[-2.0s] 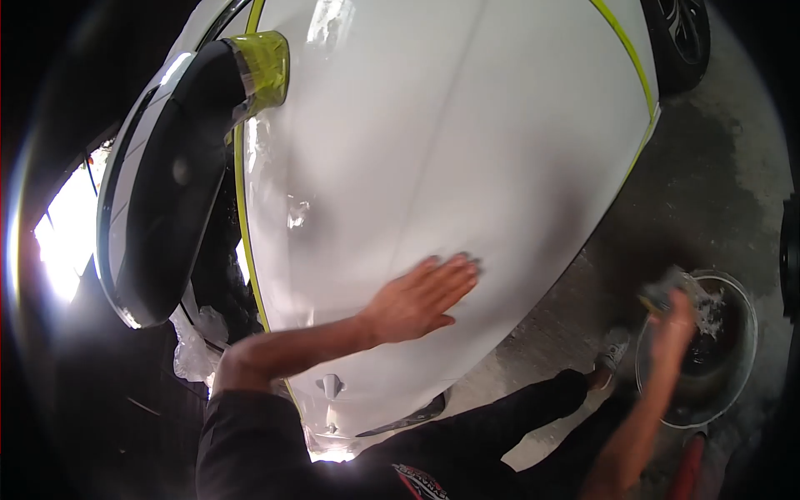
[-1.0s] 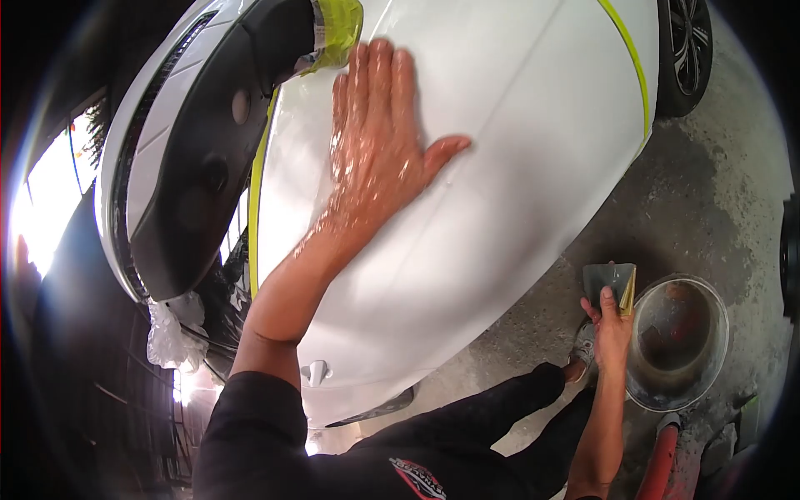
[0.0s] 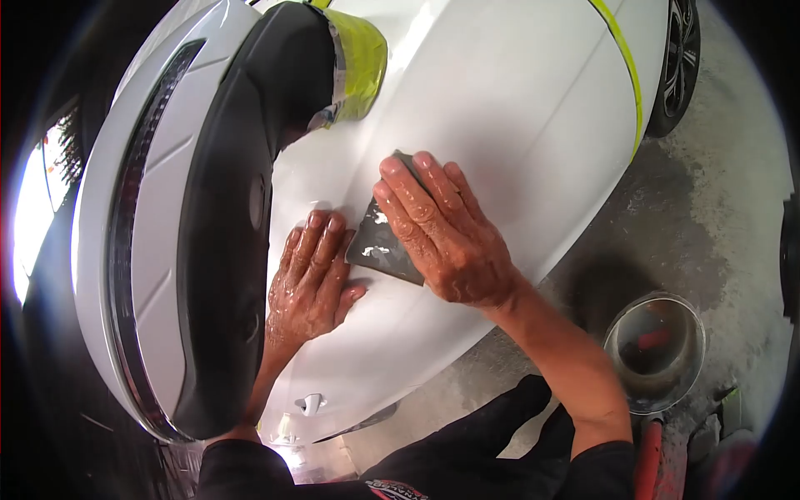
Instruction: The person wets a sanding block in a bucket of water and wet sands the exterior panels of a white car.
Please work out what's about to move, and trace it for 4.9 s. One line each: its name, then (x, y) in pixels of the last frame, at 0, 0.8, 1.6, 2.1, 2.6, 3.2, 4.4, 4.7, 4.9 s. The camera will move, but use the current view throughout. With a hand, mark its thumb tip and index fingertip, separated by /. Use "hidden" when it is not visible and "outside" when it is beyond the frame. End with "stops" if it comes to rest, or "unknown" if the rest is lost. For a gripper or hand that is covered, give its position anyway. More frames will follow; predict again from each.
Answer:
folded grey sandpaper with yellow backing: (392, 231) (434, 77) (414, 155) (443, 103) (475, 42) (634, 104) (623, 269) (588, 271) (553, 274)
left hand: (365, 287)/(342, 237) (368, 289)/(349, 239) (367, 291)/(345, 244) (367, 295)/(345, 245) (369, 293)/(347, 242) (410, 283)/(370, 209) (390, 318)/(336, 254) (413, 300)/(361, 227) (391, 319)/(343, 254)
right hand: (405, 231)/(386, 187) (455, 87)/(433, 36) (438, 152)/(406, 106) (478, 97)/(452, 48) (493, 58)/outside (602, 108)/(611, 87) (622, 272)/(626, 248) (584, 280)/(582, 249) (551, 285)/(548, 250)

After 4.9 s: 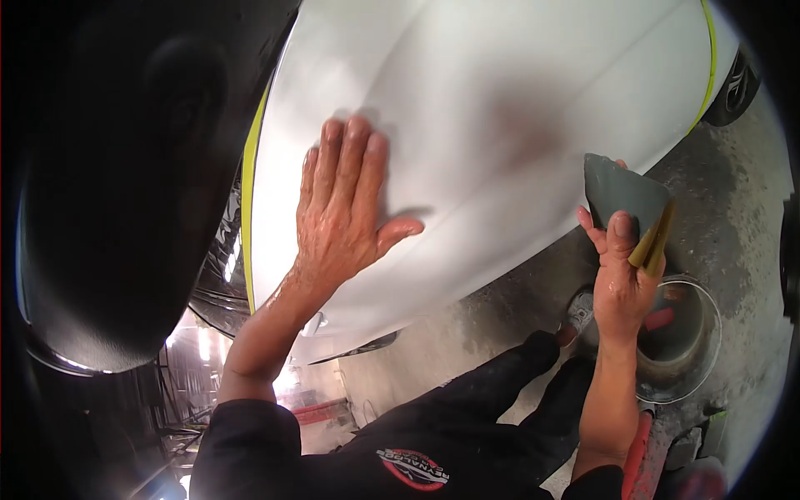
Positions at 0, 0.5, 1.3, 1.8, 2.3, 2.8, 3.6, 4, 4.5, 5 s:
folded grey sandpaper with yellow backing: (628, 205) (640, 243) (648, 275) (637, 264) (620, 158) (423, 67) (453, 24) outside hidden hidden
left hand: (422, 224)/(373, 135) (493, 179)/(441, 70) (440, 177)/(378, 88) (487, 148)/(449, 21) (455, 165)/(429, 52) (389, 162)/(382, 112) (402, 157)/(393, 101) (398, 169)/(391, 115) (384, 189)/(385, 144) (430, 151)/(415, 95)
right hand: (626, 216)/(622, 176) (640, 249)/(639, 217) (646, 282)/(654, 253) (632, 269)/(631, 240) (601, 152)/(610, 99) (451, 74)/(414, 10) (506, 5)/outside outside unknown

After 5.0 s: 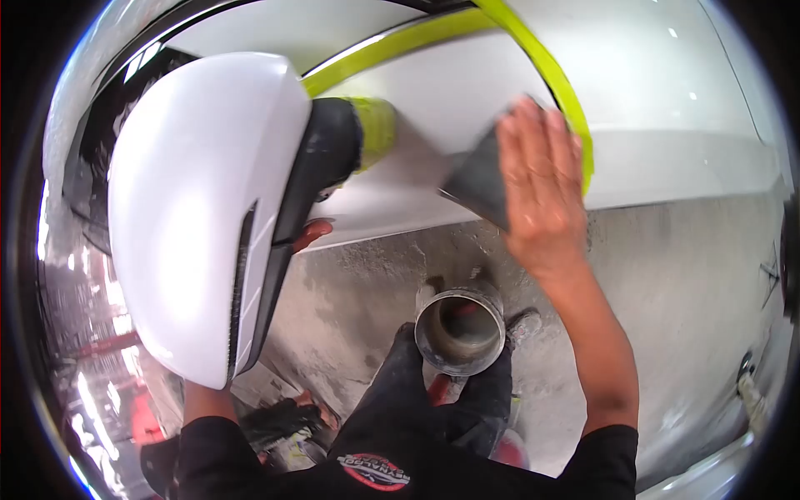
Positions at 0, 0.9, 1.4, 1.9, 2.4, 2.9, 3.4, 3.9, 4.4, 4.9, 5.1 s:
folded grey sandpaper with yellow backing: (488, 175) (451, 105) (505, 173) (434, 110) (480, 175) (436, 304) (337, 281) (314, 283) (371, 212) (259, 246) (304, 226)
left hand: (312, 227)/(313, 194) (314, 224)/(300, 185) (310, 223)/(291, 182) (298, 234)/(283, 199) (320, 239)/(293, 205) (326, 230)/(287, 202) (275, 236)/(238, 225) (335, 224)/(295, 197) (301, 280)/(281, 273) (420, 362)/(409, 353) (415, 364)/(404, 355)
right hand: (523, 172)/(511, 120) (469, 112)/(479, 48) (502, 173)/(530, 115) (479, 135)/(440, 59) (497, 177)/(449, 122) (433, 313)/(431, 289) (343, 287)/(328, 268) (329, 294)/(300, 262) (383, 204)/(346, 194) (262, 242)/(242, 235) (308, 221)/(281, 212)

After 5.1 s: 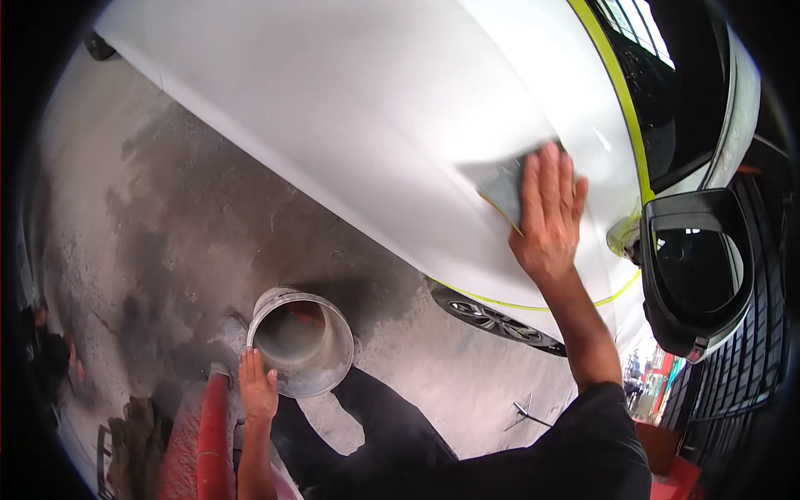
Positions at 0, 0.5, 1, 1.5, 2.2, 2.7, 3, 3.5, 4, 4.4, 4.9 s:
folded grey sandpaper with yellow backing: (510, 187) (525, 178) (513, 146) (473, 83) (447, 145) (331, 34) outside outside hidden hidden (158, 21)
right hand: (535, 202)/(532, 158) (546, 200)/(554, 150) (535, 168)/(542, 113) (502, 117)/(507, 45) (468, 156)/(465, 107) (361, 33)/outside outside unknown

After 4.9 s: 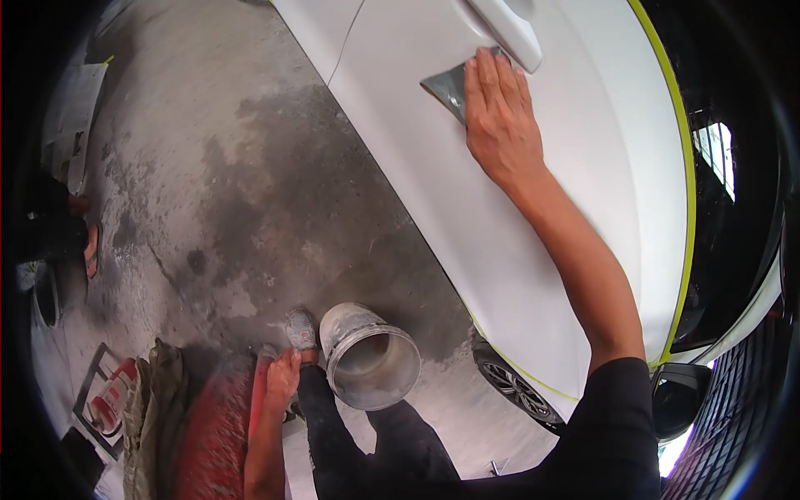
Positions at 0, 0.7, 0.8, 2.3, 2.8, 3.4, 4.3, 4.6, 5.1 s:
folded grey sandpaper with yellow backing: (451, 89) (417, 48) (427, 55) outside outside outside (410, 359) (413, 365) (406, 354)
white plastic water bucket: (371, 360) (371, 360) (371, 360) (371, 360) (371, 360) (371, 360) (370, 358) (370, 347) (333, 290)
left hand: (297, 354)/(292, 350) (284, 353)/(280, 349) (283, 352)/(279, 349) (276, 346)/(273, 339) (278, 347)/(274, 339) (266, 344)/(263, 335) (339, 356)/(330, 344) (347, 328)/(342, 314) (291, 260)/(286, 249)
right hand: (479, 99)/(477, 64) (441, 60)/(439, 27) (453, 63)/(451, 31) outside outside outside (407, 356)/(407, 350) (413, 361)/(412, 356) (406, 350)/(403, 346)

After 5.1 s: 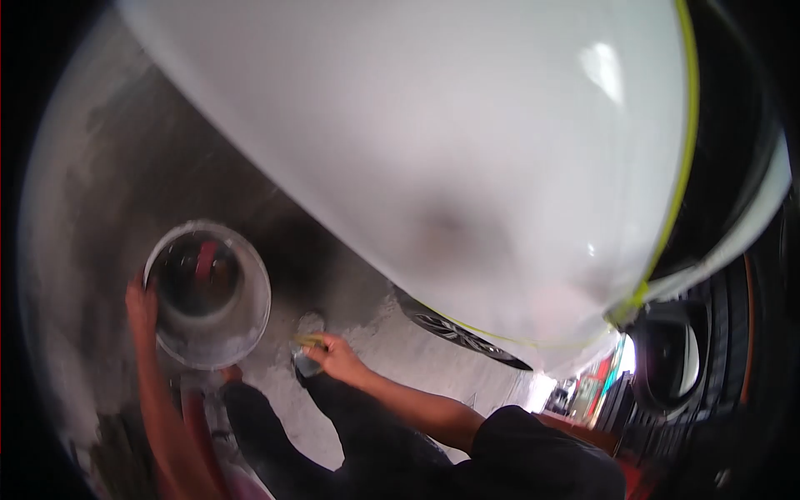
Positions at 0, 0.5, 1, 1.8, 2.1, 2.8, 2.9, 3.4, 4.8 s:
folded grey sandpaper with yellow backing: (308, 354) (245, 325) (206, 323) hidden hidden hidden hidden hidden hidden
white plastic water bucket: (208, 295) (161, 292) stops
left hand: (152, 278)/(145, 267) (251, 356)/(202, 300) (207, 329)/(205, 318) (202, 292)/(196, 291) (218, 310)/(211, 298) unknown
right hand: (306, 349)/(301, 343) (240, 312)/(236, 308) (218, 314)/(221, 279) unknown

